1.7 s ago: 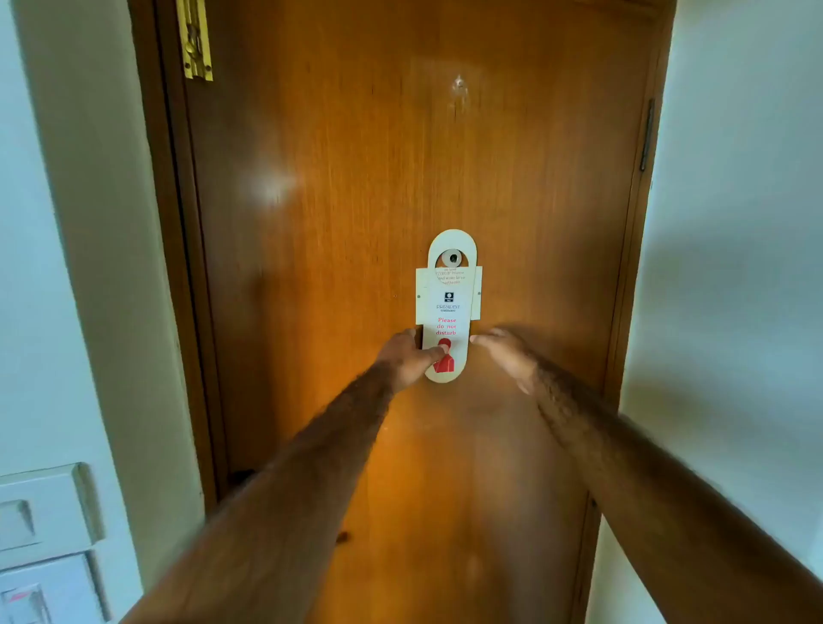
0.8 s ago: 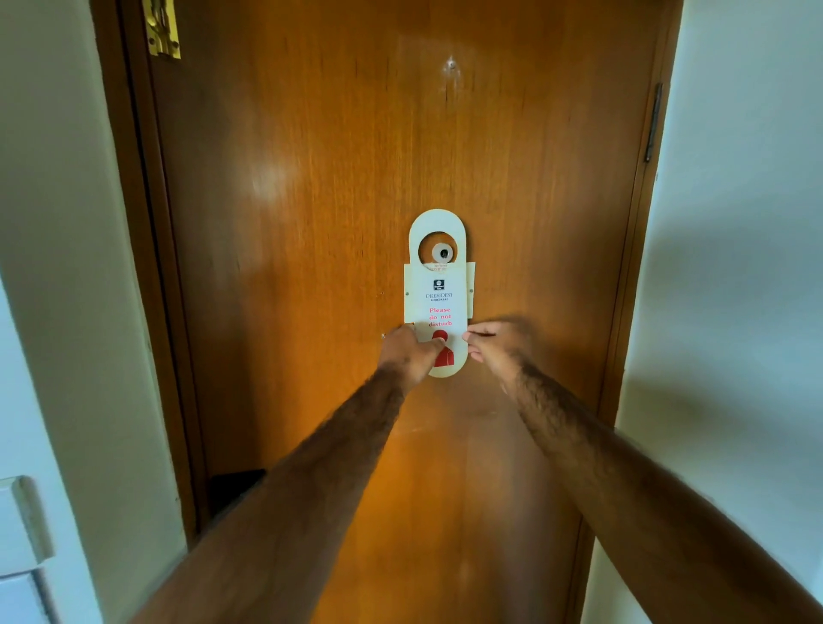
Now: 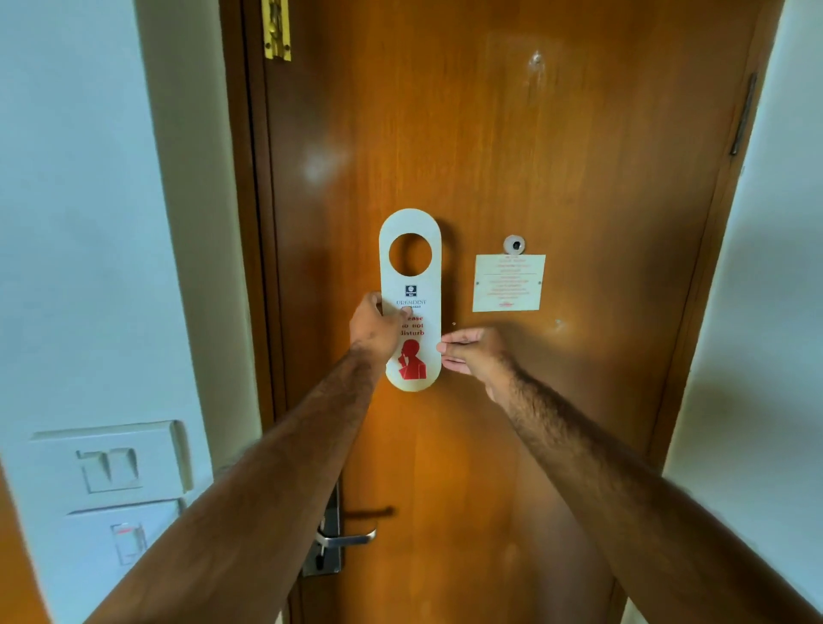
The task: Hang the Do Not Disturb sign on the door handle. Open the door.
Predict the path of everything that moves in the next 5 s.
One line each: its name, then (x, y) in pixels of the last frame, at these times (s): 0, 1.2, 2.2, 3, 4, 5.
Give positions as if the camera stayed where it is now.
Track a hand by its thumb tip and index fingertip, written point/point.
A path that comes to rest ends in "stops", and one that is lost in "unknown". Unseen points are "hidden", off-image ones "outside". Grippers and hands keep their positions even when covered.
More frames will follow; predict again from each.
white Do Not Disturb sign: (410, 300) (334, 366) (329, 373) (315, 443) (172, 593) outside
brown wooden door: (489, 347) (489, 347) (489, 347) (448, 446) (418, 543) (570, 612)
silver lever door handle: (347, 539) (330, 530) (321, 545) outside outside outside
left hand: (410, 307)/(391, 298) (330, 380)/(313, 363) (330, 390)/(316, 373) (322, 455)/(314, 441) (245, 591)/(261, 550) outside
right hand: (440, 351)/(442, 344) (307, 542)/(327, 556) (309, 541)/(322, 573) outside outside outside

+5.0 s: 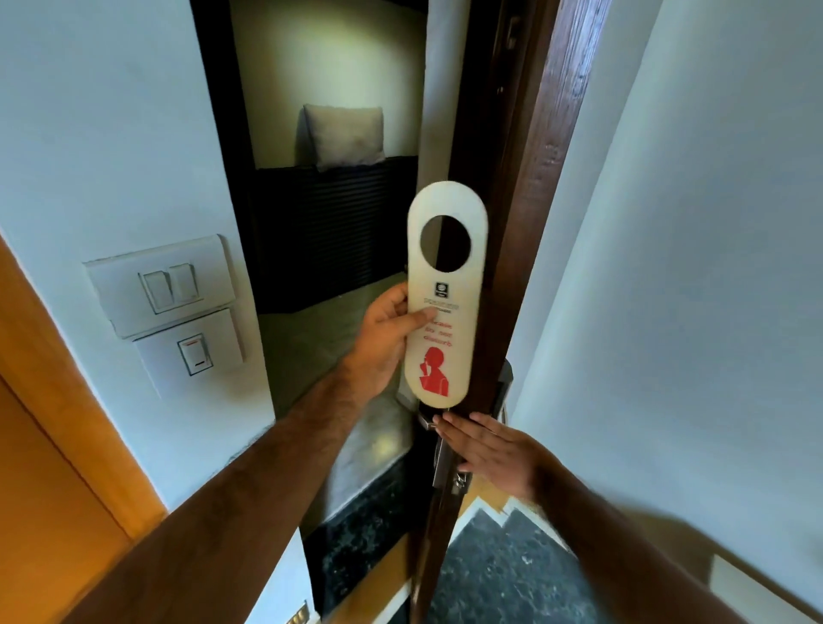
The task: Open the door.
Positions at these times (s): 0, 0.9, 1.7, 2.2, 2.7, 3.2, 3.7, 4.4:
white Do Not Disturb sign: (442, 296) (423, 387) (462, 439) (457, 461) (457, 461) hidden hidden hidden
brown wooden door: (495, 270) (512, 282) (513, 283) (510, 289) (492, 290) (450, 283) (410, 273) (385, 235)
silver lever door handle: (419, 411) (419, 411) (419, 411) (419, 411) (419, 411) (419, 411) (406, 415) (343, 396)
left hand: (434, 318)/(434, 297) (406, 400)/(410, 394) (471, 458)/(476, 453) (436, 441)/(448, 408) (551, 305)/(574, 251) (503, 300)/(522, 238) (399, 276)/(410, 221) (352, 238)/(349, 185)
right hand: (460, 457)/(443, 418) (494, 463)/(476, 428) (496, 462)/(476, 428) (495, 459)/(477, 426) (477, 457)/(456, 424) (424, 456)/(405, 418) (423, 435)/(417, 398) (362, 409)/(358, 379)

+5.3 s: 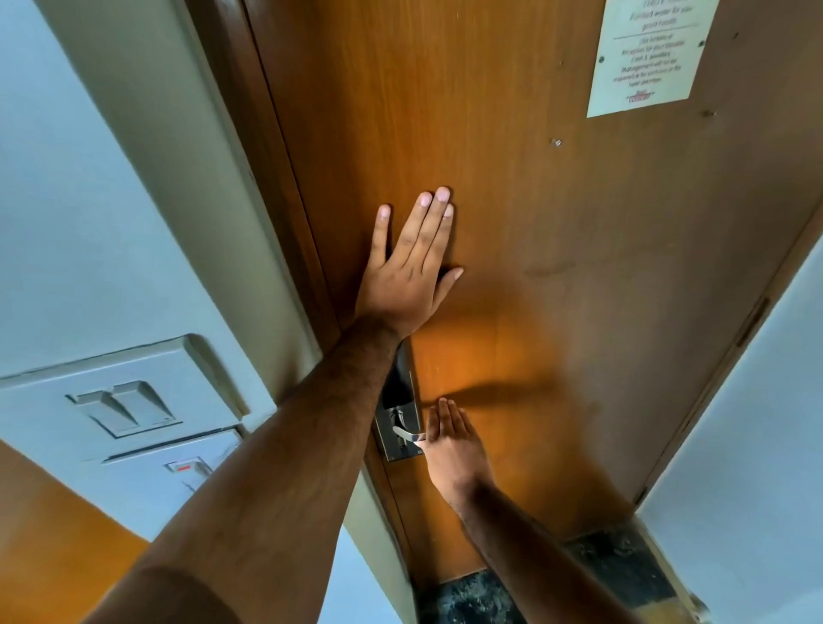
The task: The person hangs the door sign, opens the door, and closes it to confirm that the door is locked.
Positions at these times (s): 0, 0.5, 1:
silver lever door handle: (422, 439) (419, 424) (422, 417)
right hand: (437, 465)/(447, 426) (425, 427)/(431, 385) (462, 412)/(445, 366)

